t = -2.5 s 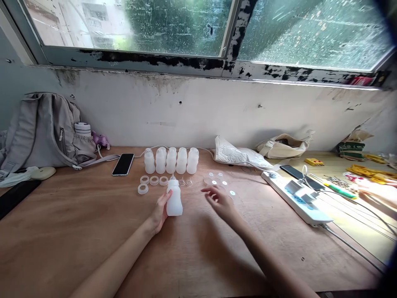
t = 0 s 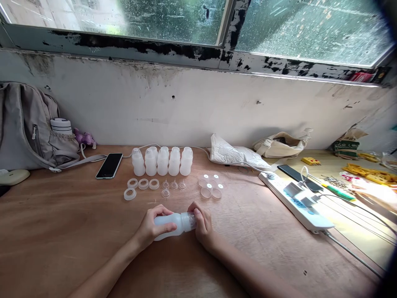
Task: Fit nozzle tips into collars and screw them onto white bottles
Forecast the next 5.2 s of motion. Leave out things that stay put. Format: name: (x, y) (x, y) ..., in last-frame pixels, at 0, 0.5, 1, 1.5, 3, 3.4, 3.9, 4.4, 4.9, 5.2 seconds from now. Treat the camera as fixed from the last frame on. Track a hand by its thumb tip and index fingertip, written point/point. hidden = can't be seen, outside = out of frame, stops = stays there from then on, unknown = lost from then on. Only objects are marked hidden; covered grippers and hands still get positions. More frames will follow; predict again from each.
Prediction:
white baby bottle with collar and teat: (171, 225) (171, 213) (174, 204) (200, 157) stops
clear bottle cap: (190, 221) (187, 205) (192, 195) (204, 147) (200, 148) stops
white screw collar: (130, 195) (130, 195) (130, 195) (130, 195) (141, 189) (152, 195) (157, 200) (160, 200) (165, 202) (170, 209)
clear silicone teat: (166, 193) (166, 193) (166, 193) (166, 193) (166, 193) (169, 191) (160, 199) (161, 201) (165, 203) (170, 208)
left hand: (177, 226)/(174, 219) (176, 217)/(173, 206) (172, 213)/(167, 197) (162, 206)/(165, 197) (144, 187)/(148, 185) (147, 189)/(152, 186) (155, 194)/(158, 190) (164, 204)/(162, 192) (167, 211)/(165, 194) (172, 217)/(170, 199)
right hand: (195, 210)/(191, 219) (193, 197)/(188, 199) (192, 192)/(192, 183) (205, 144)/(207, 140) (170, 194)/(169, 190) (171, 193)/(169, 187) (165, 204)/(156, 196) (167, 203)/(161, 198) (174, 206)/(166, 202) (179, 215)/(169, 207)

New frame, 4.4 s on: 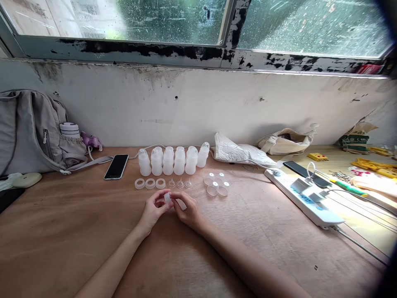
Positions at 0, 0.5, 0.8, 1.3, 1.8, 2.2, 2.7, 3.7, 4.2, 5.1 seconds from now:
white screw collar: (167, 199) (173, 201) (178, 207) (181, 209) (183, 207) (180, 211) (180, 211) (180, 214) stops
clear silicone teat: (169, 199) (174, 201) (179, 206) (182, 208) (183, 206) (180, 211) (180, 211) (181, 214) stops
left hand: (173, 202)/(170, 191) (176, 209)/(173, 193) (180, 215)/(178, 198) (185, 217)/(183, 199) (184, 213)/(183, 201) (179, 209)/(180, 205) (180, 210)/(179, 209) (179, 209)/(176, 212) (181, 212)/(177, 214) (181, 212)/(176, 214)
right hand: (175, 202)/(169, 197) (183, 204)/(175, 201) (187, 213)/(178, 205) (190, 215)/(180, 210) (187, 206)/(186, 198) (183, 209)/(181, 204) (183, 209)/(179, 204) (181, 210)/(180, 211) (184, 212)/(181, 214) (182, 212)/(184, 215)

